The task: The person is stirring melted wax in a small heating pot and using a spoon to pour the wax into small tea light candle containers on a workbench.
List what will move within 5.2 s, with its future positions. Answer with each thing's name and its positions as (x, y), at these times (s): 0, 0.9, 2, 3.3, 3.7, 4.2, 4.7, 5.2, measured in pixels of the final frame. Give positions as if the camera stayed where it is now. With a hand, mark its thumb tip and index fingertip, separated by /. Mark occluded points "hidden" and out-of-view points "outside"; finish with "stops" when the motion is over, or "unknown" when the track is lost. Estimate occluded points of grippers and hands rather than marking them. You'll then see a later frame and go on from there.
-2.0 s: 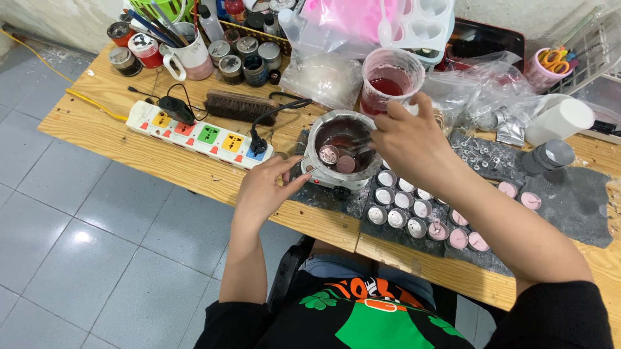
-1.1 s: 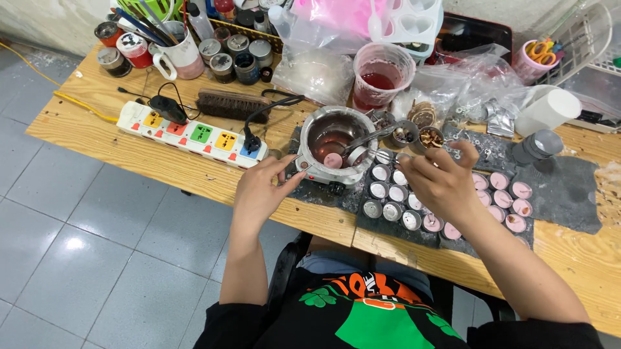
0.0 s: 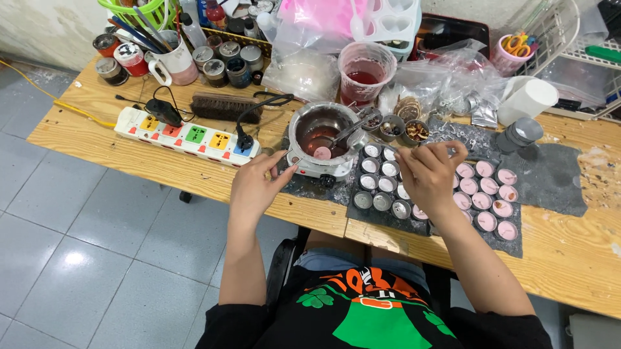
metal spoon: (351, 129) (351, 129) (351, 129) (355, 130) (354, 140) (367, 138) (367, 138) (355, 135)
metal tweezers: (400, 157) (443, 187) (448, 171) (396, 178) stops
small aluminum tea light cup: hidden (426, 190) (409, 193) stops
pink wax disc: (322, 153) (322, 153) (322, 153) (320, 149) (311, 142) (311, 142) (311, 142) (317, 150)
right hand: (398, 154)/(401, 156) (463, 193)/(460, 191) (448, 180)/(454, 177) (375, 136)/(370, 133) (375, 141)/(374, 128) (392, 230)/(404, 222) (396, 168)/(404, 134) (373, 130)/(370, 132)

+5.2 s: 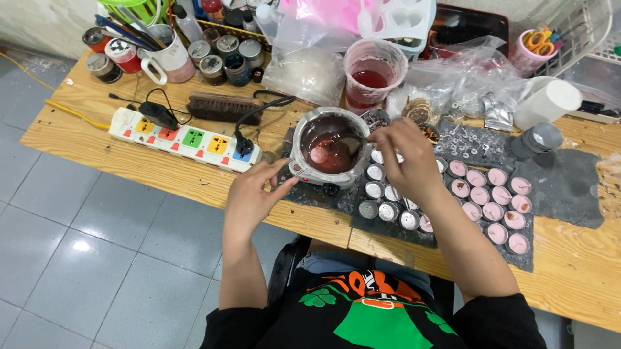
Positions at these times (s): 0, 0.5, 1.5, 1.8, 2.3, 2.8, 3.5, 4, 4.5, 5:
metal spoon: (359, 142) (363, 126) (356, 137) (348, 143) (353, 143) (352, 137) (350, 136) (346, 131) stops
pink wax disc: (318, 155) (328, 145) (322, 142) (320, 145) (331, 160) (326, 151) (328, 155) (332, 158) (332, 157) (327, 152)
right hand: (379, 136)/(375, 138) (397, 124)/(387, 124) (368, 144)/(367, 138) (358, 150)/(362, 144) (371, 155)/(370, 150) (368, 145)/(368, 142) (367, 139)/(365, 137) (376, 124)/(368, 126) (376, 127)/(370, 127) (368, 138)/(366, 134)

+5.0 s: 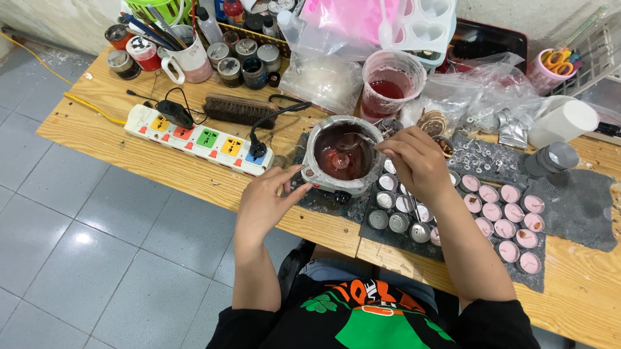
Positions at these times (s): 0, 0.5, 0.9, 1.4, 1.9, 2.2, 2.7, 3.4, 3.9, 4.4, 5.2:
metal spoon: (363, 140) (367, 140) (373, 156) (366, 156) (371, 150) (358, 152) (363, 148) (352, 152) (369, 148) (364, 153) (359, 146)
right hand: (382, 150)/(380, 145) (385, 150)/(385, 148) (390, 148)/(391, 150) (389, 129)/(387, 137) (376, 140)/(386, 139) (361, 143)/(365, 140) (373, 149)/(372, 144) (363, 159)/(363, 152) (383, 161)/(384, 155) (375, 172)/(374, 165) (373, 160)/(369, 152)

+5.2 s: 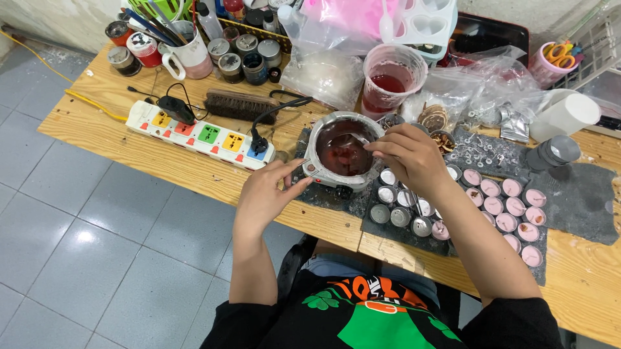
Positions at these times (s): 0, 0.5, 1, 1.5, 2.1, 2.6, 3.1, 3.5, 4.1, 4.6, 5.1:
metal spoon: (359, 141) (367, 138) (365, 139) (366, 137) (365, 143) (362, 157) (378, 143) (376, 154) (371, 158) (375, 162) (381, 165)
right hand: (373, 155)/(369, 146) (382, 149)/(379, 143) (379, 159)/(374, 148) (380, 145)/(380, 143) (381, 127)/(372, 134) (377, 159)/(376, 156) (398, 150)/(398, 146) (390, 154)/(393, 155) (387, 148)/(384, 150) (406, 147)/(398, 149) (409, 166)/(403, 167)

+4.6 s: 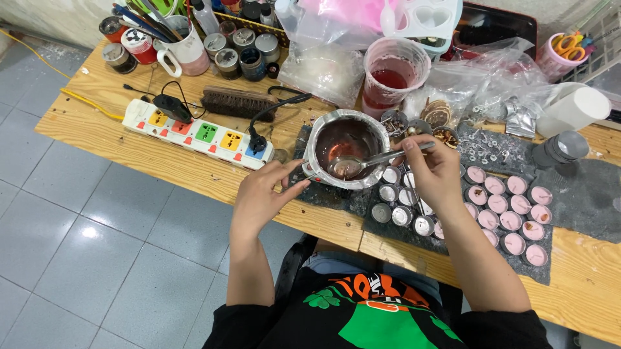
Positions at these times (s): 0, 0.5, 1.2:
metal spoon: (376, 160) (382, 164) (393, 152)
right hand: (409, 144)/(401, 146) (411, 165)/(405, 166) (429, 154)/(424, 155)

